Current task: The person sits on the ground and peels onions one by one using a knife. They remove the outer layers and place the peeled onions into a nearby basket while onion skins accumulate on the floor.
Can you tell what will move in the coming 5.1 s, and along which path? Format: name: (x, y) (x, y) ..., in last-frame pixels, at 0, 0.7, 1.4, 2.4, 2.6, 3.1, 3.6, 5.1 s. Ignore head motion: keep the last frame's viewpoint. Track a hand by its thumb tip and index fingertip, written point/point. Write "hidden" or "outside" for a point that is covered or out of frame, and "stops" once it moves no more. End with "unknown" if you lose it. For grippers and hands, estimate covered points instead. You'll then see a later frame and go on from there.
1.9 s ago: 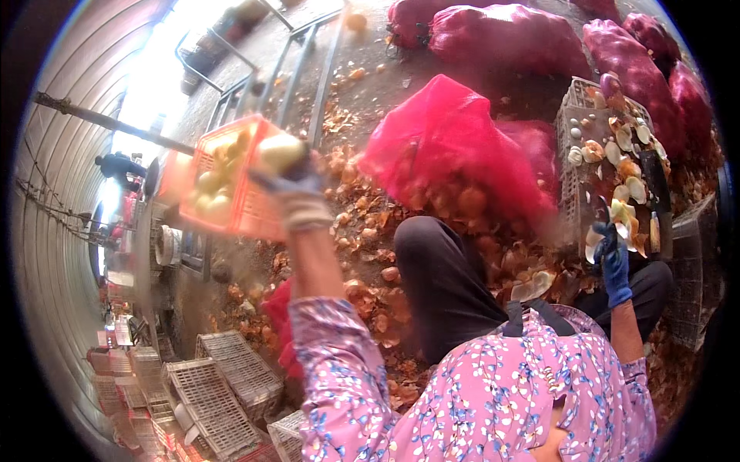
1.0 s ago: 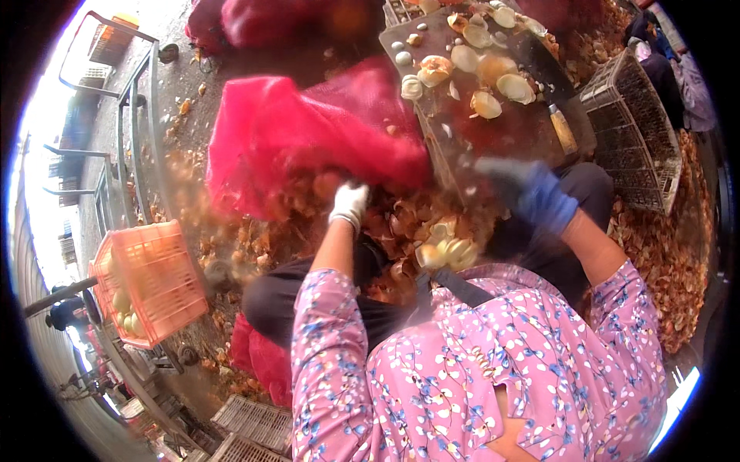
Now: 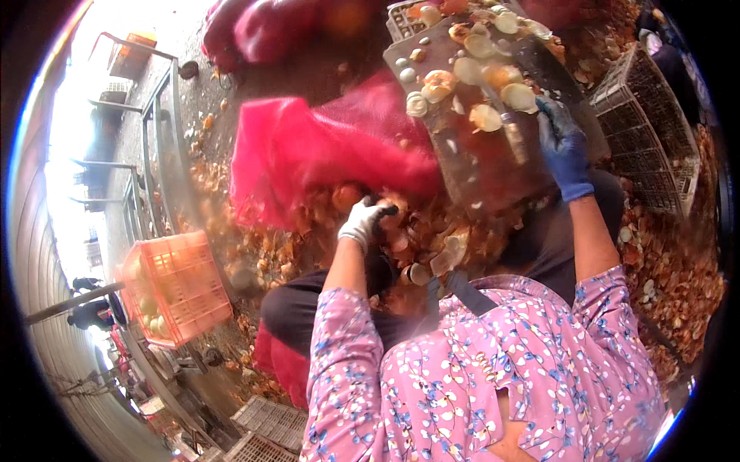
cleaver with wooden handle: (547, 81) (595, 121) (557, 133) (504, 209) (508, 213) (518, 182) (529, 200) (535, 219)
small yellow onion: (391, 211) (442, 171) (464, 163) (468, 184) (467, 185) (474, 193) (484, 199) (477, 204)
left hand: (395, 204)/(381, 196) (445, 179)/(419, 151) (466, 176)/(444, 152) (459, 192)/(461, 183) (455, 186)/(463, 184) (476, 206)/(457, 167) (487, 207)/(471, 180) (485, 211)/(476, 187)
right hand: (545, 115)/(540, 95) (541, 157)/(542, 133) (518, 197)/(520, 169) (516, 255)/(521, 217) (524, 263)/(529, 226) (499, 208)/(502, 186) (522, 239)/(523, 208) (544, 250)/(550, 231)

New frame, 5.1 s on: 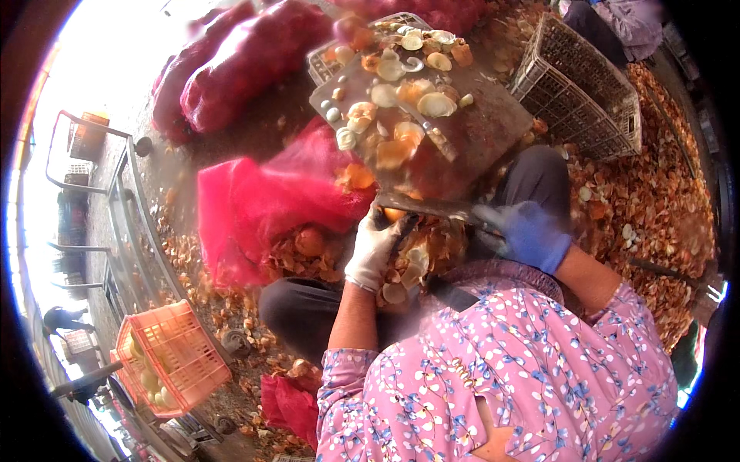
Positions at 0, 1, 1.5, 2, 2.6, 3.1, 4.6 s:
cleaver with wooden handle: (430, 208) (426, 147) (409, 141) (395, 187) (373, 192) (374, 144) (439, 203)
small yellow onion: (395, 211) (410, 156) (417, 129) stops
large yellow onion: hidden hidden (343, 213) (376, 199) (384, 199) (379, 199) (392, 191)
left hand: (413, 215)/(401, 195) (326, 237)/(296, 234) (330, 215)/(342, 202) (392, 207)/(369, 184) (397, 206)/(377, 191) (395, 206)/(363, 186) (412, 201)/(365, 175)
right hand: (479, 234)/(480, 214) (458, 191)/(457, 182) (442, 184)/(443, 172) (431, 219)/(425, 194) (421, 225)/(417, 198) (418, 187)/(411, 182) (488, 241)/(487, 210)

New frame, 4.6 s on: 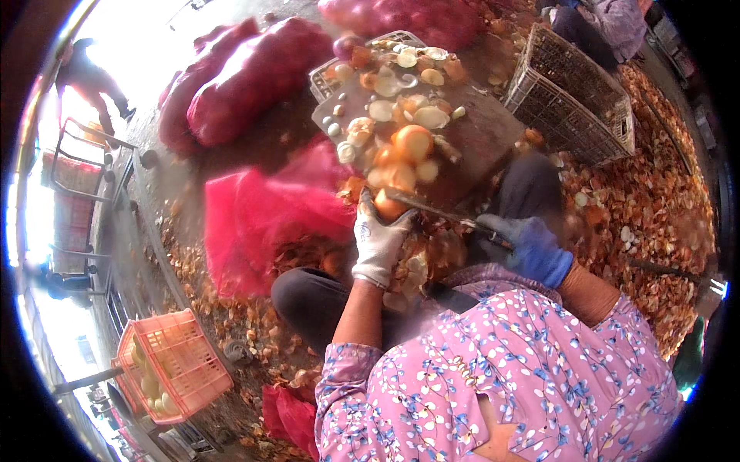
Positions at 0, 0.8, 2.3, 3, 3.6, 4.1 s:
cleaver with wooden handle: (437, 213) (417, 200) (399, 205) (452, 143) (444, 105) (444, 105)
small curved paring knife: (443, 144) (443, 144) (443, 144) (430, 124) (421, 111) (456, 133)
large yellow onion: (392, 202) (410, 213) (408, 211) (395, 218) (400, 207) (390, 198)
left hand: (412, 211)/(366, 187) (433, 224)/(388, 195) (430, 216)/(416, 206) (414, 229)/(385, 203) (415, 216)/(389, 200) (401, 211)/(378, 189)
right hand: (485, 248)/(483, 219) (446, 223)/(450, 208) (455, 232)/(456, 213) (469, 164)/(467, 151) (441, 154)/(439, 128) (457, 138)/(454, 139)

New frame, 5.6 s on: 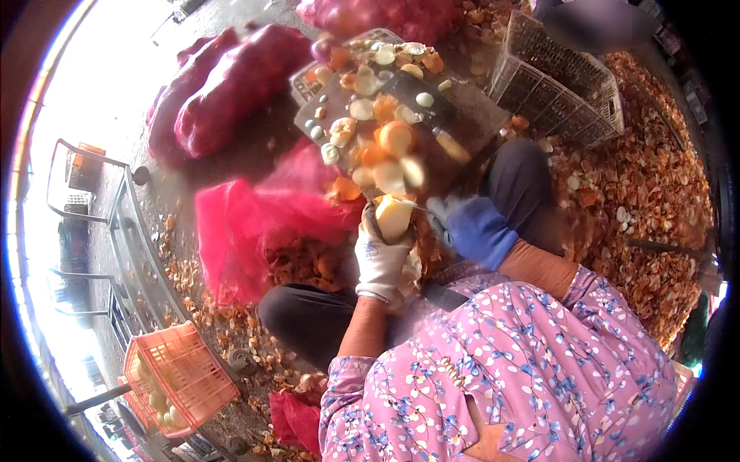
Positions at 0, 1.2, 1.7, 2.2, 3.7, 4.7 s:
small curved paring knife: (416, 207) (421, 162) (416, 206) hidden (414, 207) (411, 189)
large yellow onion: (393, 217) (392, 214) (376, 208) (384, 208) (381, 211) (389, 213)
left hand: (411, 231)/(375, 202) (366, 217)/(386, 196) (374, 215)/(371, 191) (396, 205)/(365, 197) (394, 217)/(355, 187) (398, 217)/(361, 186)
right hand: (433, 219)/(440, 211) (413, 171)/(413, 184) (424, 221)/(424, 206) (417, 208)/(425, 207) (433, 219)/(431, 207) (411, 203)/(418, 213)

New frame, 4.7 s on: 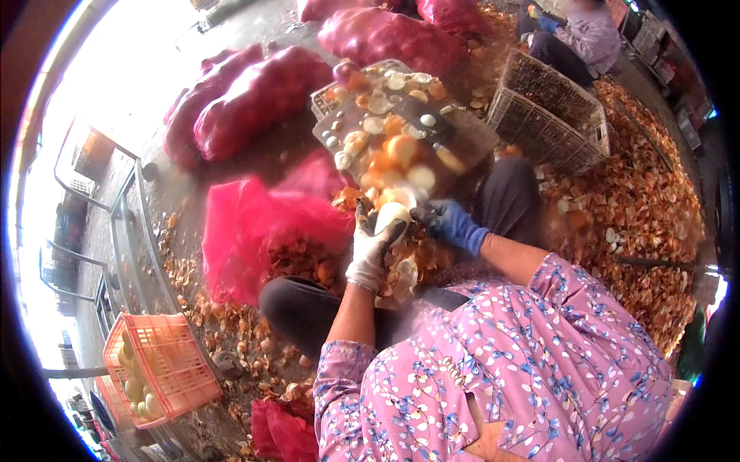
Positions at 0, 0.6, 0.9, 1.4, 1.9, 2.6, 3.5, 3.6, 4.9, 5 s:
small curved paring knife: (414, 199) (432, 164) (438, 131) (423, 217) (325, 254) (402, 223) (429, 156) (439, 159) (391, 222) (400, 225)
small yellow onion: (401, 150) (401, 150) (401, 150) (401, 150) (401, 150) (401, 150) (396, 156) (403, 155) (376, 230) (374, 228)
large yellow onion: (392, 219) (405, 226) (379, 222) (330, 223) (346, 251) (176, 326) hidden hidden hidden hidden
left hand: (401, 222)/(368, 195) (408, 233)/(383, 191) (339, 224)/(380, 194) (291, 231)/(326, 205) (315, 260)/(342, 230) (158, 351)/(166, 318) (384, 167)/(376, 162) (398, 161)/(388, 157) (390, 244)/(366, 220) (390, 241)/(368, 220)
right hand: (413, 211)/(418, 223) (426, 176)/(432, 175) (441, 156)/(453, 168) (430, 227)/(439, 221) (356, 253)/(342, 206) (420, 231)/(416, 228) (444, 168)/(436, 181) (446, 169)/(438, 181) (408, 230)/(415, 235) (413, 235)/(422, 239)

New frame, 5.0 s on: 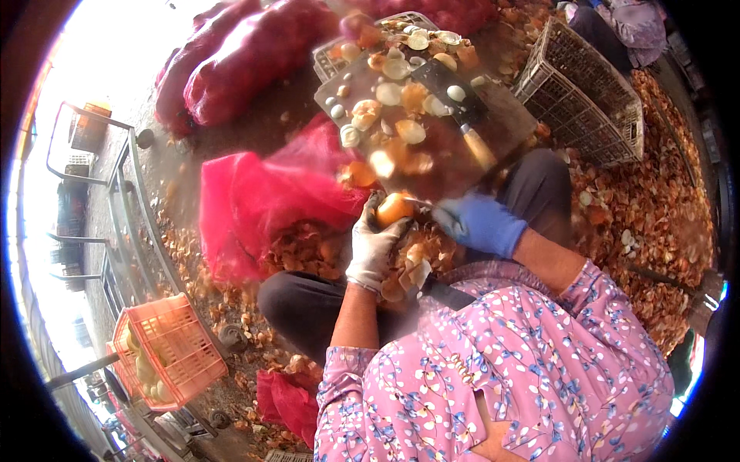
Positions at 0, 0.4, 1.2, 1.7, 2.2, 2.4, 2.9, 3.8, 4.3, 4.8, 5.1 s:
small curved paring knife: (421, 203) (419, 208) (433, 179) (445, 166) (426, 217) (419, 216) (433, 177) (441, 199) (442, 198) (442, 198) (436, 186)
small yellow onion: (394, 209) (394, 207) (396, 212) (401, 234) (383, 231) (382, 230) (407, 234) (398, 242) (409, 247) (414, 257) (416, 252)
left hand: (409, 218)/(384, 192) (403, 212)/(378, 190) (405, 207)/(377, 182) (397, 223)/(365, 184) (393, 228)/(344, 184) (399, 229)/(347, 186) (411, 238)/(367, 183) (406, 251)/(357, 181) (418, 258)/(369, 182) (415, 264)/(374, 184) (425, 265)/(383, 185)
right hand: (436, 216)/(444, 219) (436, 219)/(438, 210) (438, 200)/(439, 206) (438, 173)/(448, 171) (447, 231)/(449, 218) (444, 229)/(453, 223) (432, 217)/(429, 210) (456, 214)/(450, 194) (459, 225)/(459, 217) (465, 212)/(466, 205) (434, 221)/(431, 220)

